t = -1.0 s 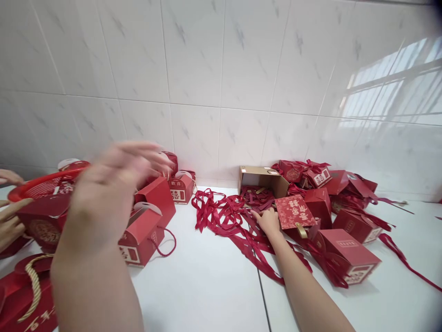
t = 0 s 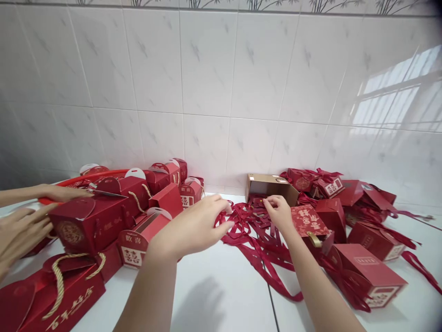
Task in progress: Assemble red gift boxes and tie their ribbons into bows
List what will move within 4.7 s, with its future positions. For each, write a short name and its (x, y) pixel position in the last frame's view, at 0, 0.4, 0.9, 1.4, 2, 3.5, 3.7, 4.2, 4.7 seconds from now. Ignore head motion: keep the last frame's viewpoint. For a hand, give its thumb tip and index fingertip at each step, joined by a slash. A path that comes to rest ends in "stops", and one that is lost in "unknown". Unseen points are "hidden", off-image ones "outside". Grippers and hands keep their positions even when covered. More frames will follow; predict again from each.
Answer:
flat plain red gift box: (168, 199) (168, 199) (168, 199) (168, 199) (201, 192) (291, 214) (292, 216) (294, 228) (291, 228)
short dark red handle strap: hidden (252, 199) (258, 196) (267, 209) (281, 229) (277, 220) (280, 224) (289, 235) (270, 230)
left hand: (235, 218)/(231, 220) (251, 203)/(249, 208) (256, 200)/(256, 209) (230, 203)/(229, 199) (193, 183)/(182, 167) (261, 211)/(273, 215) (264, 213)/(277, 216) (268, 221)/(278, 224) (262, 210)/(253, 197)
right hand: (265, 199)/(264, 205) (261, 200)/(257, 204) (257, 202)/(261, 199) (287, 196)/(290, 192) (304, 212)/(309, 208) (294, 212)/(289, 217) (298, 211)/(290, 219) (293, 214)/(307, 199) (292, 209)/(304, 206)

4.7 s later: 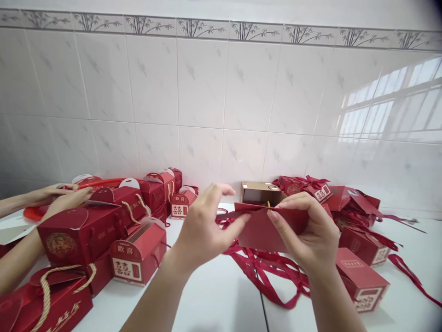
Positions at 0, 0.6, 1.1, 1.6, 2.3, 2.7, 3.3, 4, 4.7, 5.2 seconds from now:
flat plain red gift box: (266, 230) (255, 239) (271, 239) (274, 239) (259, 225) (253, 221) (265, 233) (266, 240) (263, 239) (259, 241)
short dark red handle strap: (251, 233) (232, 227) (243, 235) (246, 237) (244, 240) (242, 240) (253, 240) (253, 236) (251, 233) (249, 231)
left hand: (247, 216)/(239, 204) (233, 210)/(231, 209) (248, 227)/(257, 227) (247, 228)/(260, 226) (242, 231)/(259, 234) (242, 232)/(256, 228) (249, 233)/(271, 222) (246, 232)/(274, 222) (247, 223)/(266, 222) (244, 219)/(262, 220)
right hand: (272, 214)/(281, 211) (261, 245)/(265, 245) (266, 239)/(269, 237) (269, 238)/(275, 237) (267, 234)/(265, 239) (268, 233)/(264, 236) (268, 230)/(267, 227) (267, 223)/(268, 224) (265, 223)/(266, 221) (260, 220)/(251, 213)

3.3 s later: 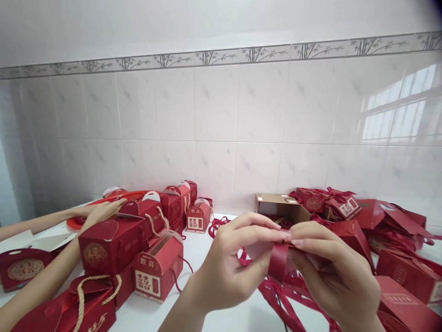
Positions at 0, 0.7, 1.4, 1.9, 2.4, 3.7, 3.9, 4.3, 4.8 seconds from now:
flat plain red gift box: (290, 255) (290, 263) (288, 261) (281, 263) (275, 269) (268, 274) (269, 276) (265, 284) (266, 284)
short dark red handle strap: (278, 261) (278, 257) (274, 253) (272, 250) (270, 232) (256, 238) (258, 239) (267, 236) (267, 238)
left hand: (273, 253)/(296, 243) (269, 252)/(300, 243) (269, 242)/(290, 242) (265, 237)/(286, 240) (267, 237)/(262, 207) (264, 240)/(267, 242) (262, 238)/(268, 240) (265, 234)/(267, 237) (271, 238)/(273, 240)
right hand: (292, 250)/(292, 249) (291, 243)/(293, 244) (288, 242)/(290, 241) (283, 239)/(273, 231) (279, 238)/(274, 231) (266, 244)/(263, 241) (265, 243)/(262, 241) (264, 248)/(260, 243) (267, 250)/(263, 245)

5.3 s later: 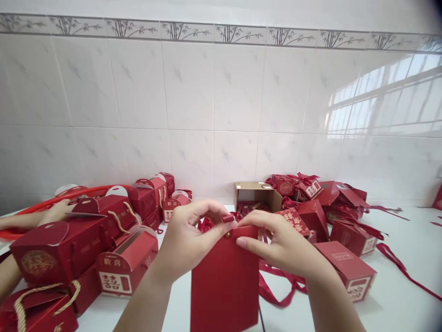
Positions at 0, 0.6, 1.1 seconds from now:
flat plain red gift box: (225, 281) (303, 199) (303, 199)
left hand: (233, 221)/(230, 223) (214, 197)/(206, 186) (189, 221)/(185, 220)
right hand: (238, 242)/(233, 237) (321, 186)/(331, 179) (313, 185)/(319, 172)

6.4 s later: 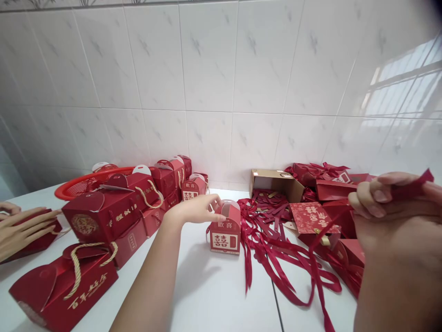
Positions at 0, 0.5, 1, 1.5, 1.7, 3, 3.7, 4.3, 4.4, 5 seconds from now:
small red double-happiness box with cord loop: (225, 231) (226, 230) (233, 227) (236, 236) (236, 237) (237, 237) (238, 237) (237, 237) (237, 237) (240, 240)
long red satin ribbon: hidden (324, 223) (274, 218) (253, 227) (253, 227) (254, 225) (249, 206) (313, 199) (317, 202) (244, 207)
left hand: (224, 219)/(223, 211) (226, 226)/(226, 215) (236, 215)/(230, 219) (241, 221)/(234, 223) (241, 220)/(233, 222) (244, 213)/(249, 218) (246, 200)/(249, 201) unknown

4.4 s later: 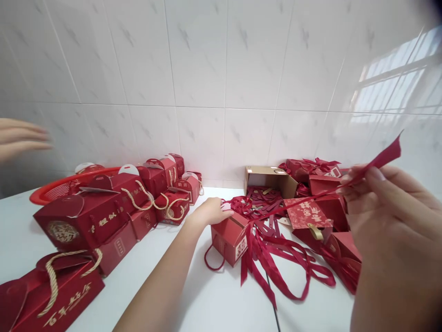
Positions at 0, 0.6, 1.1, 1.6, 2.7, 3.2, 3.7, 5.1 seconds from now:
small red double-happiness box with cord loop: (231, 237) (234, 240) (236, 242) (236, 242) (225, 305) (229, 327) stops
long red satin ribbon: (311, 198) (238, 206) (235, 215) (231, 213) (229, 256) (246, 274) (241, 269) (229, 282)
left hand: (234, 212)/(223, 215) (232, 218)/(229, 213) (227, 227)/(230, 219) (230, 207)/(225, 215) (211, 247)/(206, 262) (211, 274)/(191, 286) (199, 292)/(187, 288) (193, 197)/(203, 192)
right hand: (363, 173)/(365, 172) (237, 202)/(239, 206) (233, 209)/(238, 216) (229, 213)/(230, 222) (238, 255)/(237, 252) (256, 262)/(281, 283) (265, 261)/(278, 260) (273, 207)/(265, 204)

